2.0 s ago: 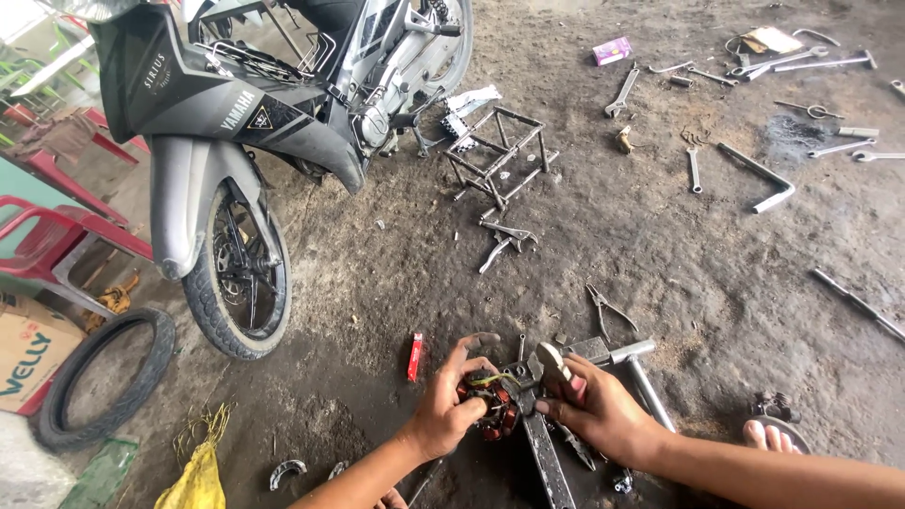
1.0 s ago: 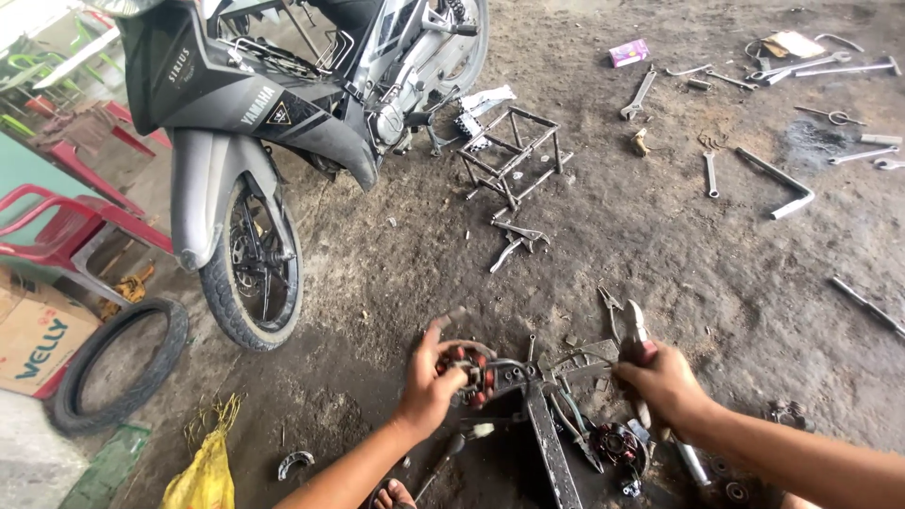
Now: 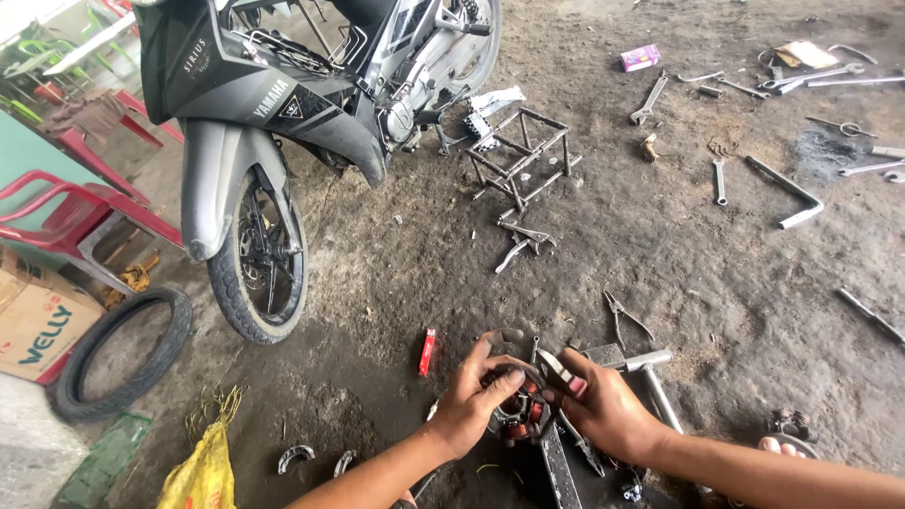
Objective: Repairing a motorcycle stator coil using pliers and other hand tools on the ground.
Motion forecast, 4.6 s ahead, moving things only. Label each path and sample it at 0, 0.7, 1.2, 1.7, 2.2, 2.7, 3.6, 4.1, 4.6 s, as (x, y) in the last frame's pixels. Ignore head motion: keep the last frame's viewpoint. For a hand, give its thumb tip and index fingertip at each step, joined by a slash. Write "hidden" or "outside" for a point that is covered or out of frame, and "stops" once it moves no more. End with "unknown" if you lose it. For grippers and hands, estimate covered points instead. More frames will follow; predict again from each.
stator coil with copper windings: (518, 406) (513, 403) (512, 396) (512, 408) (522, 414) (515, 454) (512, 428) (463, 349) (489, 378)
red-handled pliers: (571, 382) (576, 380) (583, 373) (586, 396) (584, 412) (609, 451) (590, 408) (592, 392) (531, 438)
black-sleeved wire harness: hidden hidden hidden (547, 401) (550, 422) (558, 457) (555, 457) (528, 357) (569, 388)
left hand: (520, 374)/(521, 339) (508, 369)/(511, 356) (497, 363)/(517, 360) (503, 383)/(523, 377) (543, 442)/(540, 396) (526, 490)/(537, 438) (510, 441)/(534, 400) (492, 358)/(481, 342) (501, 409)/(504, 359)
right hand: (545, 399)/(544, 375) (552, 413)/(541, 395) (544, 398)/(554, 412) (546, 414)/(549, 409) (567, 438)/(556, 416) (575, 465)/(584, 441) (558, 422)/(551, 402) (552, 399)/(575, 398) (511, 444)/(533, 471)

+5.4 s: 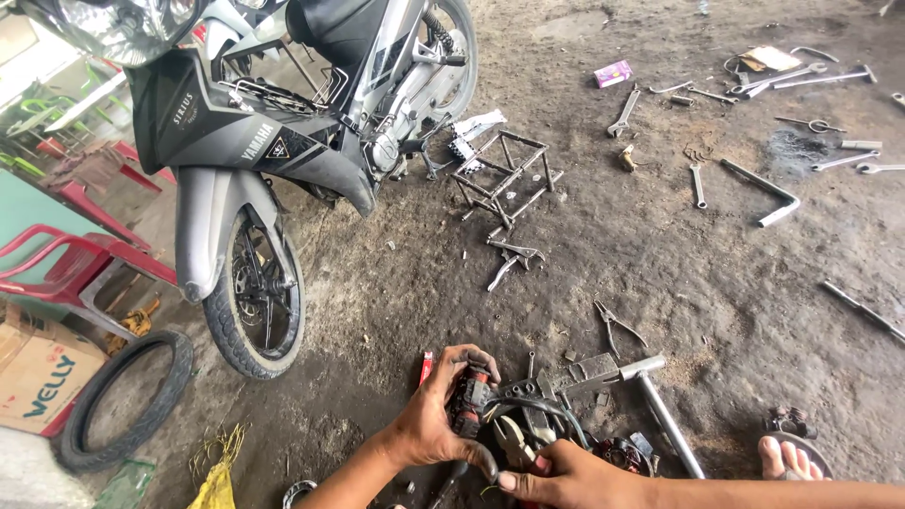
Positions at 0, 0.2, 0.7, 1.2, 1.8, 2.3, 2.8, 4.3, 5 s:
stator coil with copper windings: (470, 400) (477, 407) (481, 414) (491, 425) (473, 408) (484, 422) (407, 386) (508, 354) (543, 378)
red-handled pliers: (529, 458) (530, 456) (529, 457) (530, 460) (534, 482) (546, 408) (620, 398) (566, 354) (711, 367)
black-sleeved wire harness: (552, 409) (554, 410) (556, 413) (563, 417) (563, 442) stops
left hand: (488, 469)/(486, 356) (490, 476)/(490, 363) (496, 481)/(497, 366) (503, 484)/(511, 383) (490, 469)/(491, 366) (501, 482)/(512, 398) (433, 409)/(428, 346) (490, 304)/(544, 329) (509, 344)/(554, 355)
right hand: (505, 481)/(531, 496) (507, 476)/(528, 493) (510, 471)/(532, 473) (506, 480)/(526, 482) (515, 494)/(541, 501) (514, 428)/(517, 420) (586, 406)/(590, 409) (535, 367)/(532, 348) (652, 406)/(652, 407)

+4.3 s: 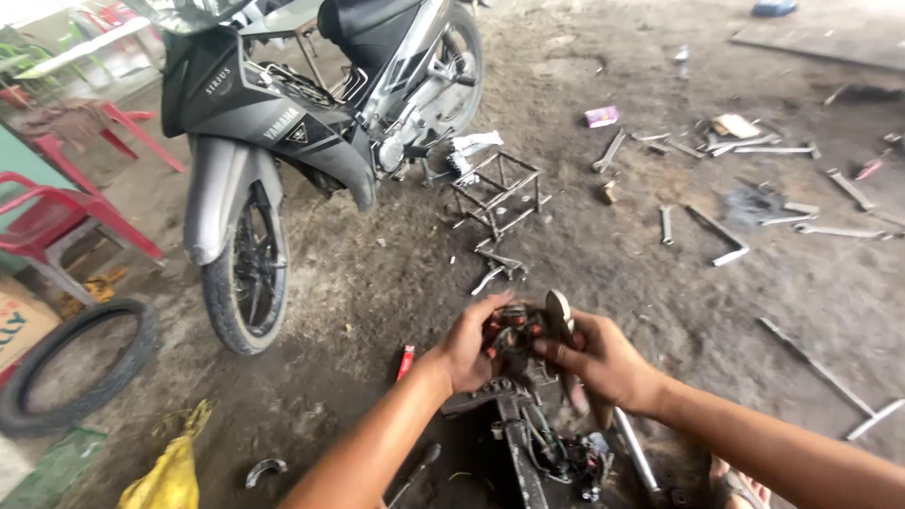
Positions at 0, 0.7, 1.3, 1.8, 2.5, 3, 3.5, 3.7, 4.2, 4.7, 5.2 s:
stator coil with copper windings: (515, 334) (535, 365) (521, 352) (516, 345) (521, 349) (529, 349) (531, 366) (534, 367) (538, 372) stops
red-handled pliers: (566, 336) (678, 363) (609, 417) (587, 443) (582, 452) (577, 429) (580, 425) (580, 425) (583, 422) (586, 428) (590, 427)
left hand: (504, 288)/(548, 314) (507, 333)/(547, 345) (489, 329)/(527, 324) (482, 324)/(524, 316) (487, 323)/(530, 317) (508, 327)/(542, 324) (532, 344)/(556, 356) (536, 346)/(559, 360) (543, 350)/(563, 366) (549, 355)/(564, 366) (555, 359)/(563, 365)
right hand: (539, 345)/(534, 332) (627, 394)/(626, 397) (601, 448)/(597, 423) (598, 436)/(586, 449) (589, 455)/(586, 465) (586, 452)/(570, 435) (591, 445)/(580, 422) (590, 443)/(580, 422) (588, 443)/(582, 430) (588, 454)/(590, 440) (583, 449)/(589, 439)

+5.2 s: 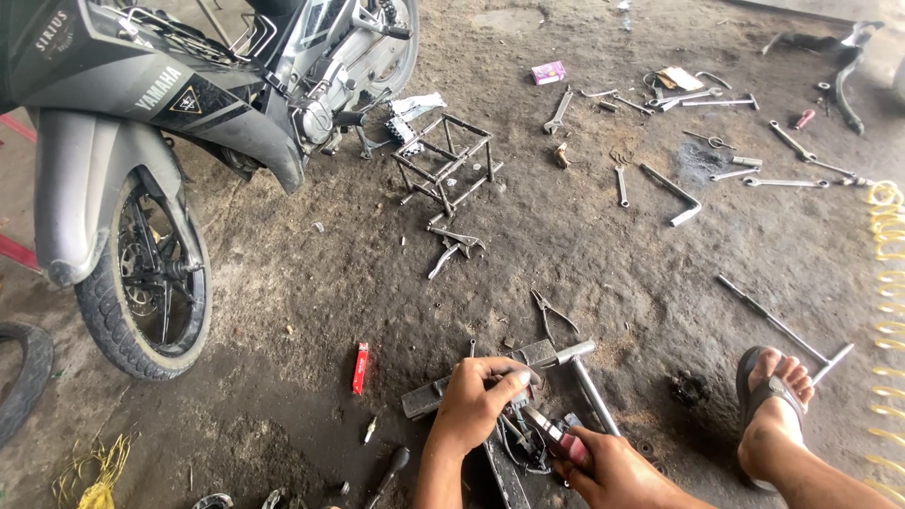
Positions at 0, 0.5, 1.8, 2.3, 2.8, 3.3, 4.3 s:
stator coil with copper windings: (511, 394) (506, 384) (509, 374) (503, 375) (502, 372) (477, 370) (495, 365)
red-handled pliers: (564, 441) (550, 427) (553, 435) (553, 433) (538, 459) (558, 434) (550, 444)
left hand: (524, 378)/(533, 380) (503, 359)/(525, 366) (506, 361)/(528, 351) (507, 375)/(521, 357) (490, 370)/(516, 355) (449, 355)/(484, 340) (456, 345)/(491, 326)
right hand: (558, 469)/(564, 454) (539, 456)/(563, 460) (546, 466)/(542, 461) (547, 461)/(546, 458) (545, 474)/(546, 466) (550, 463)/(556, 448) (539, 476)/(540, 468)

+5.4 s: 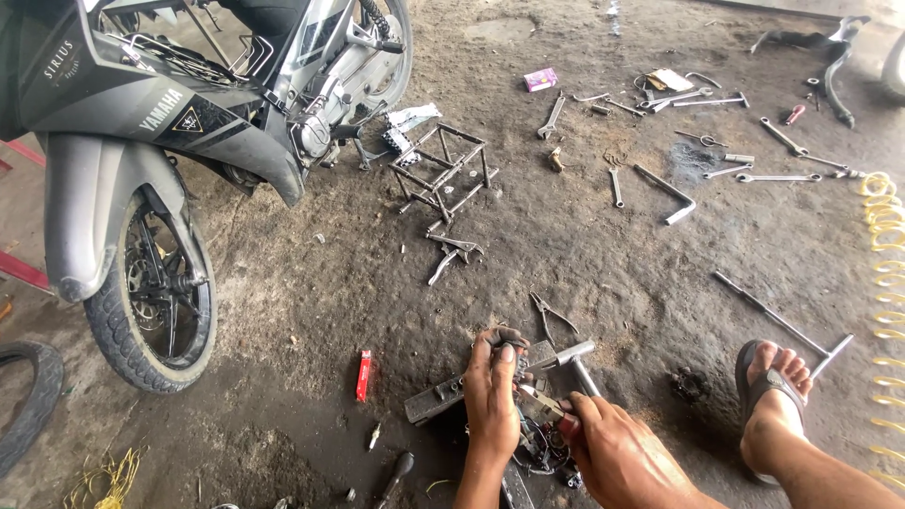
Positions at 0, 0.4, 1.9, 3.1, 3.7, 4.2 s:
stator coil with copper windings: (509, 361) (510, 362) (509, 368) (495, 374) stops
red-handled pliers: (561, 417) (566, 421) (560, 425) (566, 429) (579, 408) (565, 425)
left hand: (504, 347)/(519, 342) (506, 351)/(520, 343) (474, 344)/(515, 338) (513, 358)/(507, 352) (467, 334)/(479, 340) (472, 338)/(482, 340)
right hand: (566, 430)/(571, 404) (567, 434)/(581, 418) (549, 450)/(557, 422) (563, 446)/(583, 434) (577, 421)/(597, 418) (562, 445)/(575, 426)

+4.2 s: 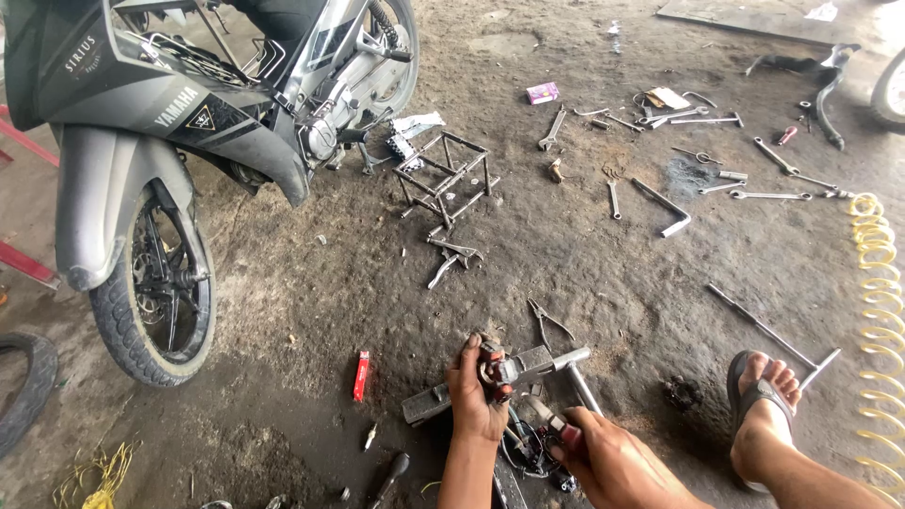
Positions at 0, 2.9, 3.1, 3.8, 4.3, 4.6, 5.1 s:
stator coil with copper windings: (493, 372) (447, 371) (481, 364) (494, 363) (475, 363) (474, 370) (457, 368)
red-handled pliers: (563, 430) hidden (586, 415) (569, 387) (553, 416) (579, 370) (609, 377)
left hand: (472, 341)/(482, 344) (427, 343)/(440, 350) (460, 335)/(471, 343) (467, 341)/(479, 341) (451, 343)/(463, 344) (455, 346)/(469, 349) (439, 348)/(449, 345)

